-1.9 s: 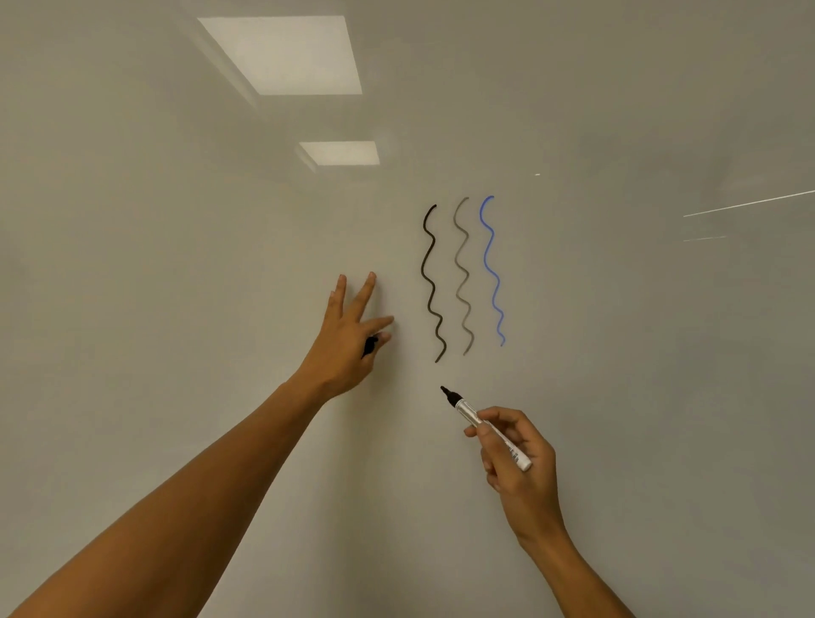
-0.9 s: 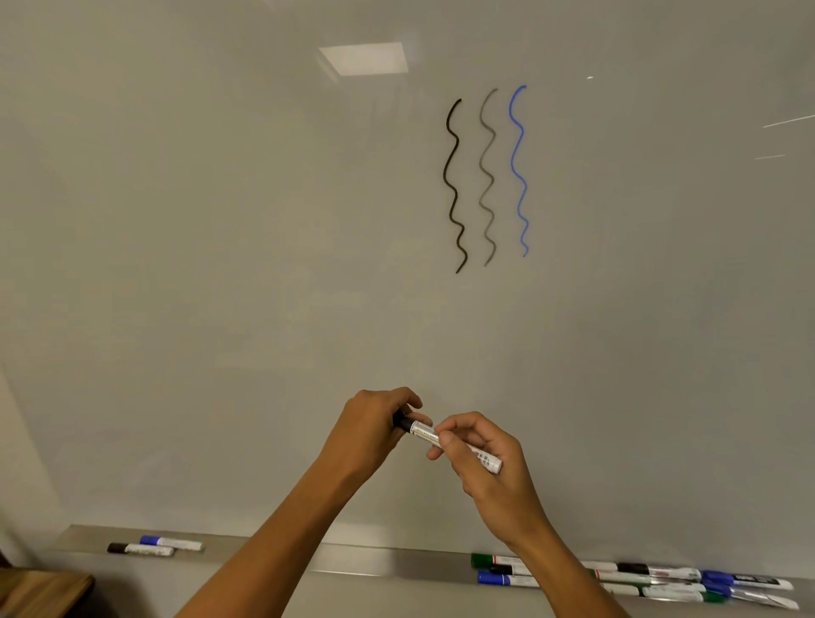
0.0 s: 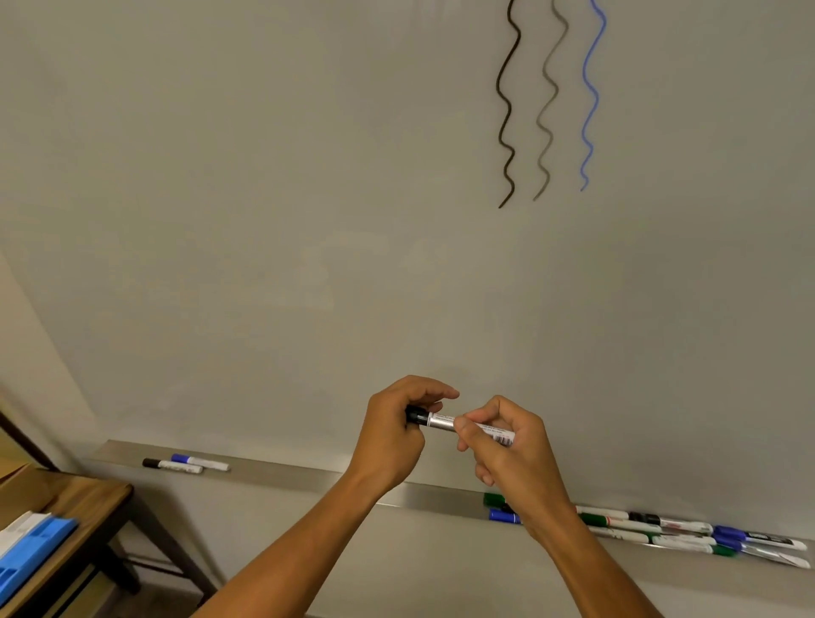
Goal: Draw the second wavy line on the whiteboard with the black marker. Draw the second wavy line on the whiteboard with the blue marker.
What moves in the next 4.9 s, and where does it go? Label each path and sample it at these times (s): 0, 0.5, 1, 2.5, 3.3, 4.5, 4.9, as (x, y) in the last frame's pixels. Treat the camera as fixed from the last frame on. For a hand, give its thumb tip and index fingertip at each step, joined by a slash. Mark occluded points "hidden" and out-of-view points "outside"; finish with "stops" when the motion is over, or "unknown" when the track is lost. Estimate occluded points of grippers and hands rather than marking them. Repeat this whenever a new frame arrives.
black marker with silver label: (462, 426) (435, 450) (373, 460) (255, 476) stops
black marker cap: (416, 415) (403, 445) hidden (235, 474) stops
blue marker cap: (502, 516) (502, 516) (502, 516) (502, 516) (502, 516) (493, 516) (485, 499)
left hand: (404, 427)/(451, 396) (406, 461)/(415, 433) (355, 465)/(372, 448) (291, 492)/(307, 467) (478, 510)/(479, 498) (488, 522)/(483, 507) (486, 504)/(487, 501)
right hand: (459, 421)/(464, 428) (428, 442)/(436, 444) (388, 458)/(394, 439) (391, 483)/(389, 477) (530, 526)/(530, 509) (535, 526)/(527, 510) (509, 529)/(510, 507)

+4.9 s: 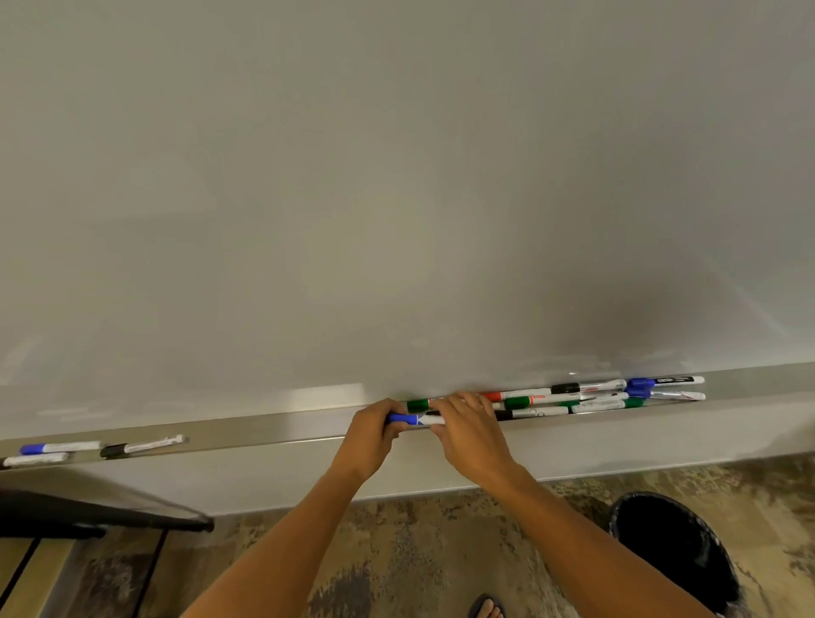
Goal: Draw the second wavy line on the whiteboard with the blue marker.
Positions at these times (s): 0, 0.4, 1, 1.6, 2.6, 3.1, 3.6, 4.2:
blue marker with white barrel: (428, 419) (405, 428) (415, 421) (469, 384) outside outside hidden outside
blue marker cap: (401, 418) (384, 423) (395, 416) (412, 370) outside outside stops
left hand: (404, 420)/(406, 416) (392, 427)/(397, 417) (403, 415)/(405, 414) (415, 368)/(412, 373) outside outside outside outside
right hand: (432, 436)/(432, 414) (400, 434)/(392, 412) (417, 428)/(412, 419) (483, 382)/(450, 360) outside outside unknown

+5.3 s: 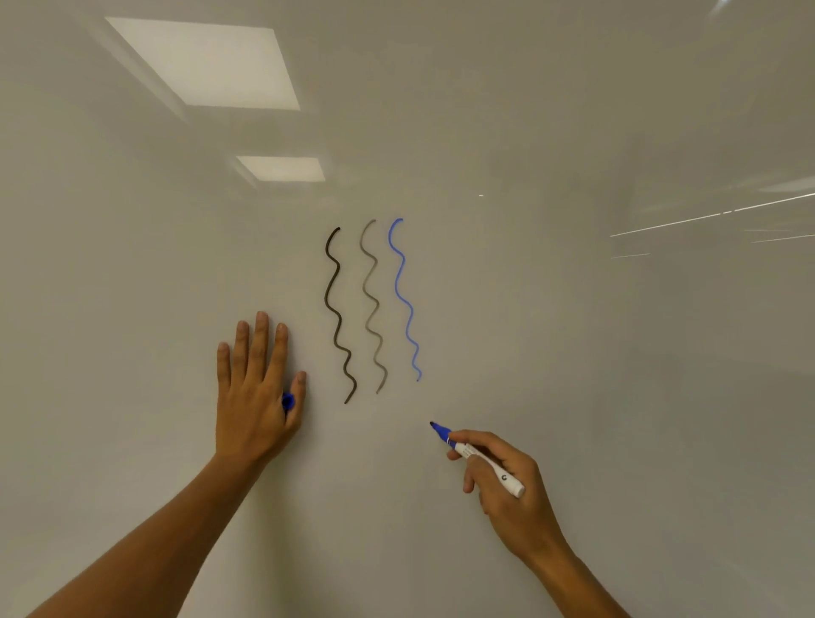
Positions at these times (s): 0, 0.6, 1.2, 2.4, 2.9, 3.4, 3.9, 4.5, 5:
blue marker with white barrel: (479, 460) (492, 534) outside outside outside outside outside outside outside
blue marker cap: (288, 401) (307, 511) outside outside outside outside outside outside outside
left hand: (298, 376)/(274, 327) (315, 488)/(310, 449) outside outside outside outside outside outside outside
right hand: (468, 456)/(450, 442) (476, 537)/(456, 522) outside outside outside outside outside outside outside

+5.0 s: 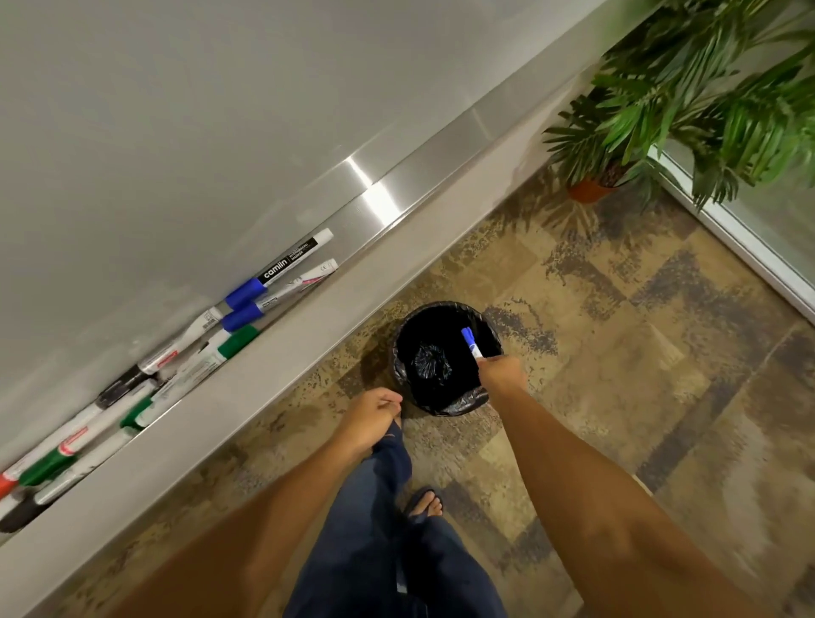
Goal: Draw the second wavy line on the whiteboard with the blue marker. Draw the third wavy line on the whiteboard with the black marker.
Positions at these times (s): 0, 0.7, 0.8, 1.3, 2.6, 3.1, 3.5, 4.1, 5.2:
blue marker with white barrel: (475, 349) (443, 359) (443, 359) (443, 359) hidden hidden hidden hidden hidden
blue marker cap: (467, 335) (437, 356) (437, 356) (437, 356) hidden hidden hidden hidden hidden
left hand: (396, 408)/(404, 404) (382, 433)/(390, 424) (375, 448)/(381, 436) (227, 584)/(238, 563) outside outside outside unknown
right hand: (483, 364)/(485, 372) (430, 416)/(427, 408) (417, 419)/(413, 412) (276, 516)/(262, 503) outside outside outside outside unknown

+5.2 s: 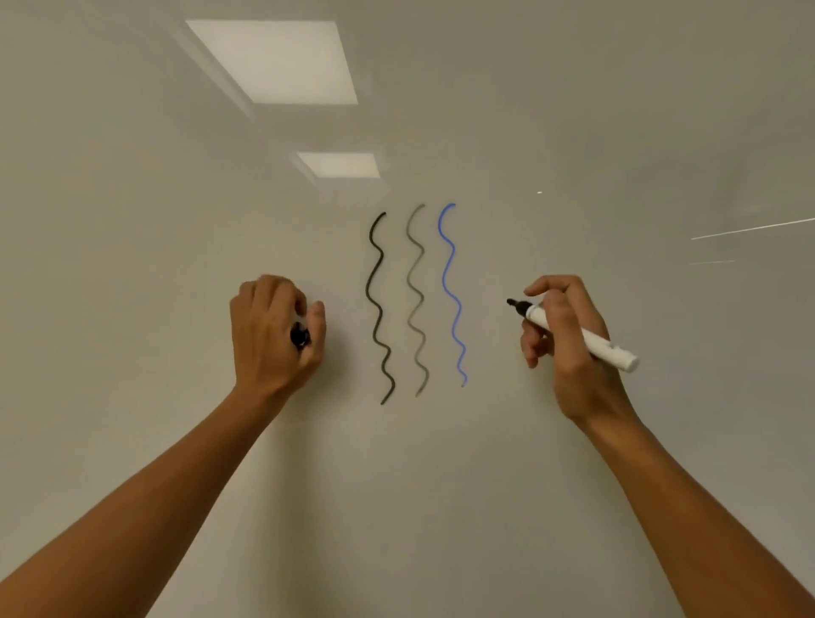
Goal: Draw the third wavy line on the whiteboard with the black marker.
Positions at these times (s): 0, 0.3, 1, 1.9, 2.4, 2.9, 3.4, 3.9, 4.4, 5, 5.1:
black marker with white barrel: (576, 335) (562, 269) (520, 239) (534, 383) (542, 411) (536, 488) outside outside outside outside outside
black marker cap: (299, 335) (317, 328) (316, 328) (312, 333) (315, 341) (311, 441) (346, 579) outside outside outside outside
left hand: (311, 302)/(301, 313) (339, 303)/(311, 247) (339, 304)/(312, 247) (330, 304)/(310, 248) (331, 314)/(309, 259) (322, 416)/(313, 365) (389, 551)/(377, 588) outside outside outside outside
right hand: (547, 293)/(529, 303) (536, 248)/(524, 252) (503, 232)/(505, 228) (518, 373)/(515, 361) (525, 403)/(522, 393) (521, 494)/(516, 483) outside outside outside outside outside

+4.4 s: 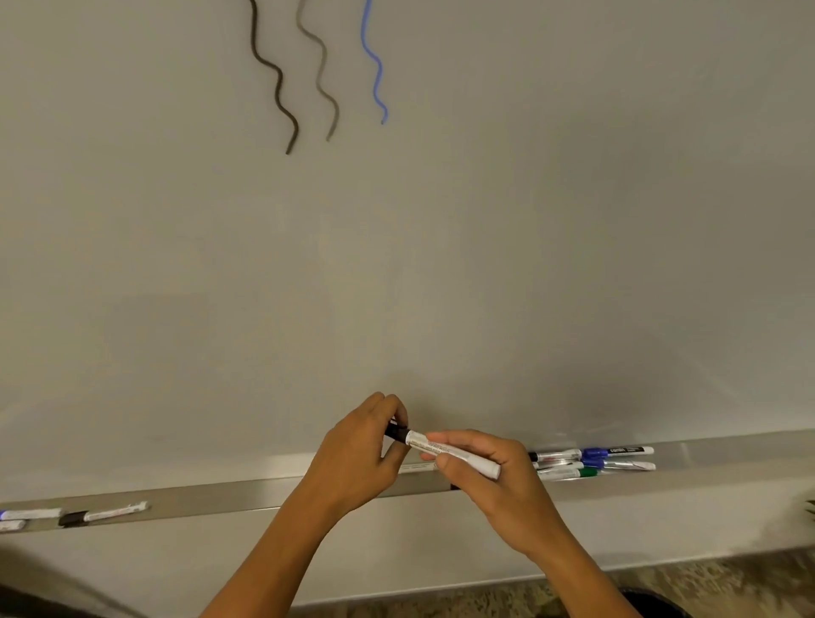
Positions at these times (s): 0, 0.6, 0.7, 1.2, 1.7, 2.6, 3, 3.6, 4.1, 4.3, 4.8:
black marker with white barrel: (444, 451) (486, 490) (499, 498) (561, 545) (593, 590) outside outside outside outside outside hidden
black marker cap: (395, 431) (457, 473) (473, 482) (589, 528) (670, 568) outside outside (691, 615) hidden hidden hidden
left hand: (407, 437)/(405, 430) (466, 482)/(476, 458) (484, 492)/(496, 469) (585, 536)/(605, 518) (652, 584)/(670, 570) (682, 579)/(680, 580) (668, 594)/(672, 593) (681, 613)/(685, 613) (688, 596)/(694, 602) (667, 577)/(669, 580) (512, 534)/(510, 534)
right hand: (439, 456)/(426, 437) (498, 495)/(484, 472) (515, 502)/(502, 482) (627, 548)/(613, 532) outside outside outside outside outside (709, 590)/(701, 583) (576, 528)/(568, 517)

